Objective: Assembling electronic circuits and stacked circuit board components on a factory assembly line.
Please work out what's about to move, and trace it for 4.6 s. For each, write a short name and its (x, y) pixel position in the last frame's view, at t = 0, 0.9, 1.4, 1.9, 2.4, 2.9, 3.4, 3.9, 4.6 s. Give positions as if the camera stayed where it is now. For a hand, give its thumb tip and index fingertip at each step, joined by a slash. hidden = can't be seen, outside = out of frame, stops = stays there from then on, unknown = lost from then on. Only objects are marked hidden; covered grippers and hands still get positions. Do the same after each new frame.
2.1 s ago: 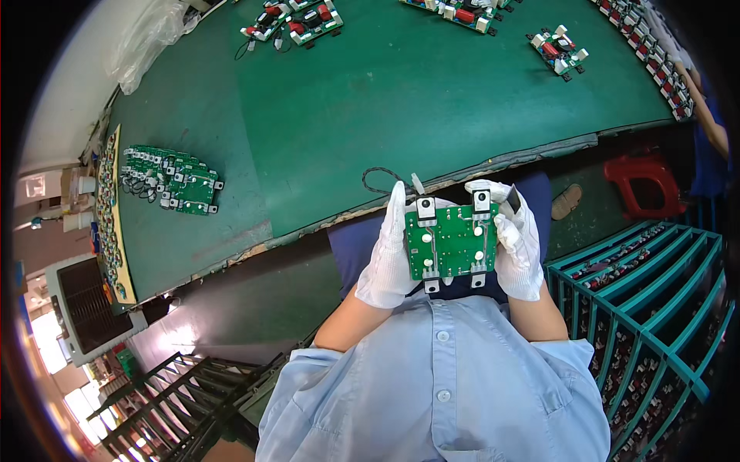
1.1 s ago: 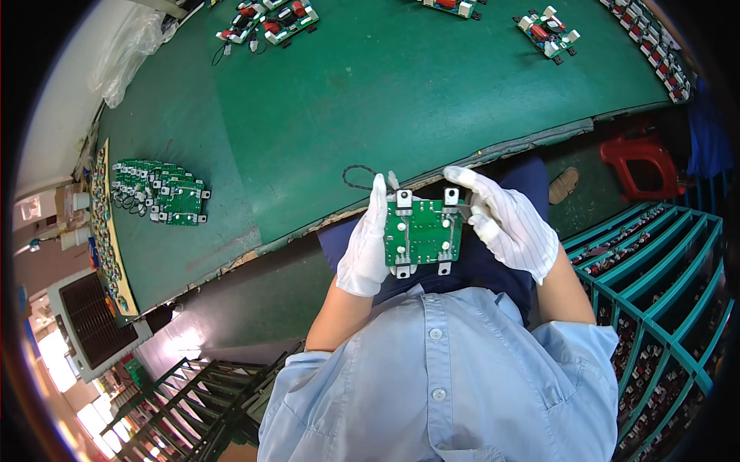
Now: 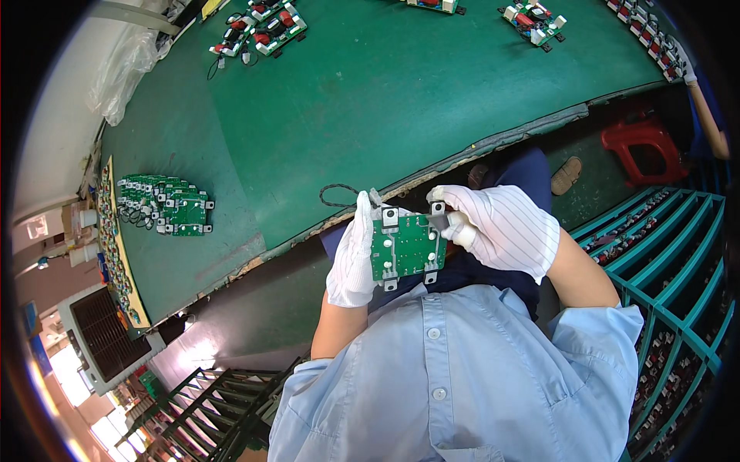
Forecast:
green circuit board with black wire: (407, 245) (429, 255) (429, 259) (419, 233) (416, 217) (406, 218) (260, 212) (220, 210) (199, 221)
small metal scraper blade: (441, 223) (428, 236) (432, 239) hidden hidden hidden hidden hidden hidden
left hand: (353, 196)/(405, 212) (395, 202)/(420, 203) (397, 203)/(430, 211) (369, 181)/(423, 191) (335, 179)/(420, 175) (366, 196)/(395, 186) (250, 215)/(216, 203) (202, 217)/(176, 227) (252, 80)/(226, 68)
right hand: (454, 229)/(441, 197) (439, 235)/(430, 204) (443, 237)/(442, 214) (460, 167)/(449, 157) (452, 184)/(430, 166) (435, 173)/(415, 169) (382, 179)/(363, 171) (401, 146)/(387, 146) (446, 103)/(464, 73)

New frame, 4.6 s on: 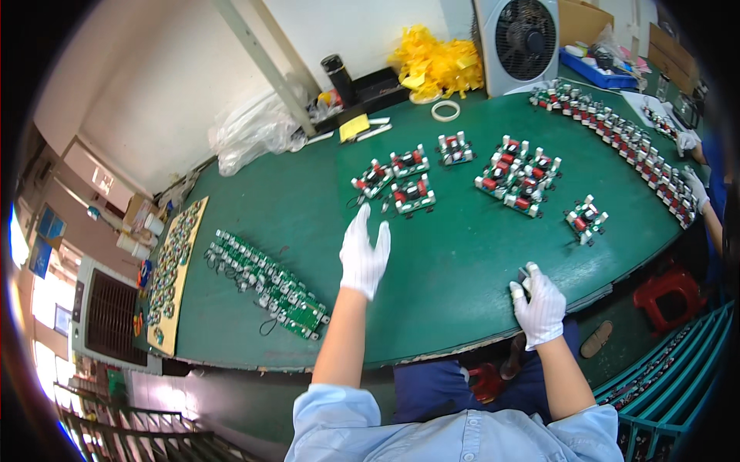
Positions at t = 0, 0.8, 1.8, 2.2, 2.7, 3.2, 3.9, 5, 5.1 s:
green circuit board with black wire: (413, 195) (481, 352) (517, 367) (504, 373) (510, 386) (463, 388) (484, 369) stops
small metal scraper blade: hidden (526, 319) (547, 330) (526, 336) (536, 343) (520, 360) (525, 352) stops
left hand: (382, 228)/(363, 208) (447, 353)/(444, 331) (477, 395)/(485, 382) (476, 399)/(489, 385) (464, 374)/(462, 356) (427, 372)/(445, 358) (466, 390)/(461, 364) (467, 369)/(477, 359) (451, 358)/(476, 360)
right hand: (514, 286)/(531, 264) (531, 327)/(499, 309) (551, 340)/(519, 326) (529, 347)/(499, 337) (539, 363)/(502, 344) (524, 366)/(487, 367) (517, 363)/(500, 351) (518, 360)/(498, 346) (515, 365)/(498, 341)

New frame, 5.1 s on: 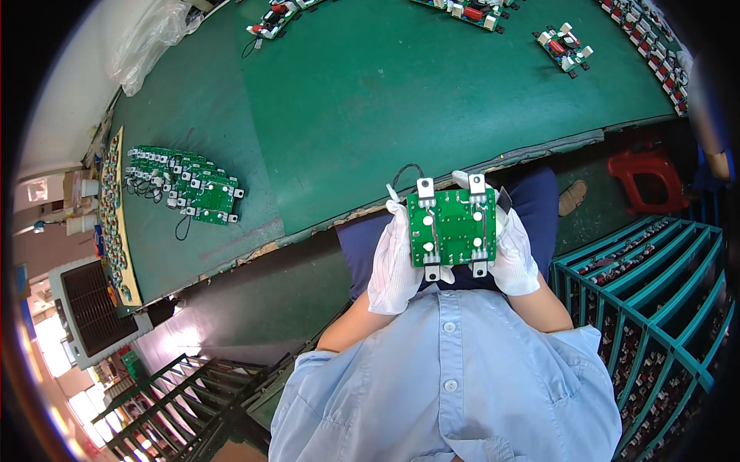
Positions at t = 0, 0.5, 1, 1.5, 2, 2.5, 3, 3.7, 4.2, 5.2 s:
green circuit board with black wire: (452, 228) (452, 221) (446, 219) (441, 219) (392, 199) (386, 205) (383, 195) (383, 187) (411, 202) (438, 259)
small metal scraper blade: (504, 200) (501, 194) (494, 193) (485, 198) (437, 222) (429, 228) (424, 235) (417, 245) (448, 251) (468, 230)
left hand: (399, 208)/(436, 209) (428, 222)/(435, 207) (418, 211)/(437, 216) (402, 195)/(429, 199) (379, 217)/(365, 198) (388, 231)/(346, 205) (367, 206)/(358, 184) (375, 216)/(346, 196) (397, 212)/(367, 180) (402, 222)/(422, 228)
right hand: (491, 217)/(462, 182) (500, 212)/(465, 186) (492, 210)/(461, 193) (476, 211)/(456, 188) (443, 234)/(442, 199) (436, 242)/(433, 210) (448, 214)/(441, 193) (417, 270)/(414, 223) (448, 270)/(440, 242) (482, 245)/(474, 217)

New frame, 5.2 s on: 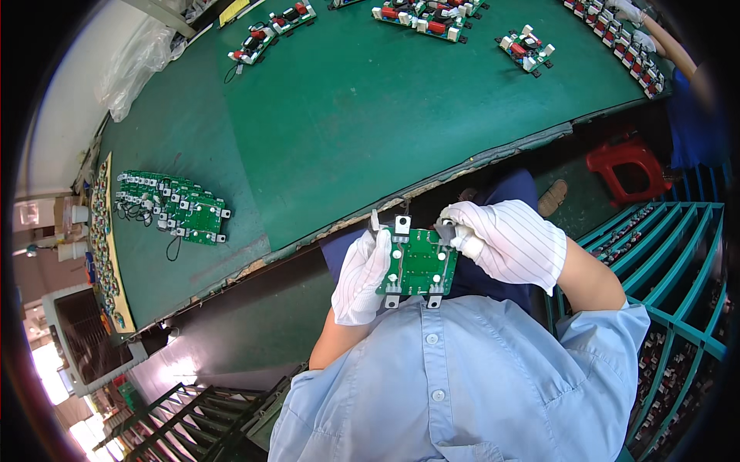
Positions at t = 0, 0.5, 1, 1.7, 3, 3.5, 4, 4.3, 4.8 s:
green circuit board with black wire: (419, 263) (430, 269) (432, 283) (433, 282) (234, 230) (236, 226) (225, 238) (231, 216) (206, 196)
small metal scraper blade: (445, 232) (452, 236) (441, 261) (437, 246) hidden hidden hidden hidden hidden
left hand: (381, 230)/(401, 235) (402, 234)/(402, 219) (414, 259)/(424, 242) (421, 253)/(423, 245) (235, 241)/(218, 239) (227, 239)/(216, 251) (239, 239)/(193, 256) (242, 220)/(199, 229) (219, 199)/(181, 212)
right hand: (460, 246)/(449, 220) (466, 242)/(453, 219) (456, 263)/(439, 238) (452, 249)/(440, 236) (450, 189)/(432, 184) (439, 189)/(421, 184) (457, 140)/(446, 125) (472, 131)/(465, 118) (475, 120)/(473, 105)

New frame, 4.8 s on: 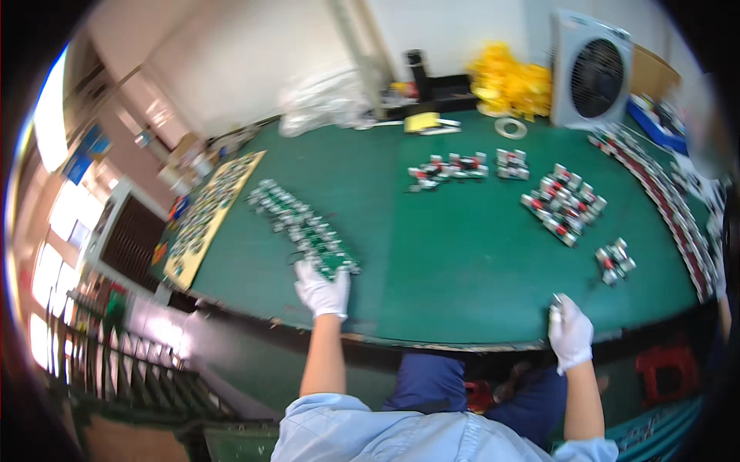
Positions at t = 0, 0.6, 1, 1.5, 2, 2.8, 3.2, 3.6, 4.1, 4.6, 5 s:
green circuit board with red capacitors: (563, 223) (563, 223) (561, 221) (547, 236) (434, 285) (466, 345) (473, 359) (474, 365) (474, 360) (476, 371) (473, 374)
green circuit board with red capacitors: (540, 203) (540, 203) (541, 199) (532, 209) (425, 253) stops
green circuit board with red capacitors: (563, 182) (563, 182) (563, 182) (558, 197) (473, 248) stops
small metal scraper blade: hidden (547, 308) (540, 309) (540, 307) (544, 302) (512, 348) (522, 384) (519, 393) (521, 389) (529, 364) (522, 368)
left hand: (343, 271)/(305, 257) (366, 256)/(340, 241) (565, 234)/(554, 196) (543, 234)/(531, 226) (414, 295)/(397, 260) (460, 378)/(442, 353) (453, 384)/(445, 345) (454, 373)/(445, 330) (442, 364)/(443, 328) (476, 381)/(489, 353) (437, 348)/(466, 353)
right hand: (556, 309)/(559, 297) (539, 316)/(557, 298) (545, 316)/(555, 297) (544, 311)/(553, 299) (537, 310)/(545, 296) (495, 346)/(501, 335) (494, 376)/(510, 361) (495, 382)/(511, 366) (491, 385)/(509, 367) (512, 365)/(502, 354) (506, 368)/(490, 358)

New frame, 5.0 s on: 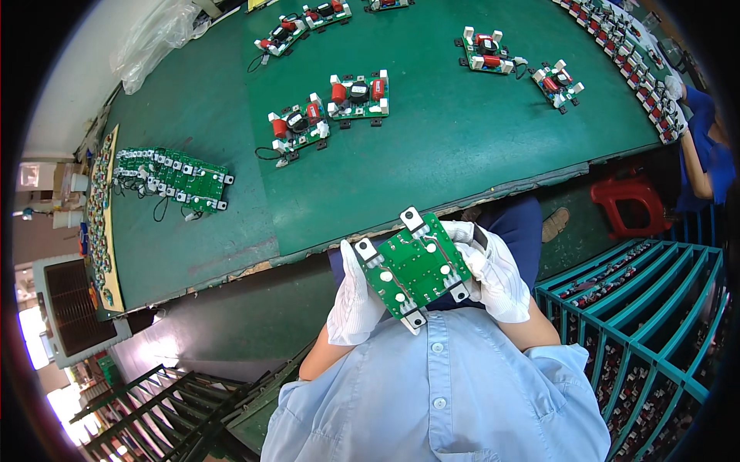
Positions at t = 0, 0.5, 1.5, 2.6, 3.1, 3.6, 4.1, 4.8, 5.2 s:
green circuit board with red capacitors: (414, 266) (419, 258) (412, 261) (369, 231) (368, 245) (365, 248) (396, 254) (415, 272) (432, 281)
small metal scraper blade: (480, 237) (482, 233) (472, 235) hidden (413, 258) (417, 250) (473, 233) (447, 252) hidden
left hand: (350, 245)/(397, 231) (388, 256)/(379, 222) (318, 245)/(390, 237) (315, 238)/(355, 210) (357, 265)/(307, 248) (329, 269)/(329, 242) (340, 238)/(383, 229) (361, 237)/(404, 250) (386, 232)/(432, 256)
right hand: (457, 243)/(430, 231) (466, 241)/(448, 236) (451, 242)/(432, 225) (443, 250)/(435, 224) (413, 272)/(416, 238) (413, 272)/(417, 241) (470, 243)/(461, 212) (456, 258)/(454, 234) (461, 245)/(443, 208)

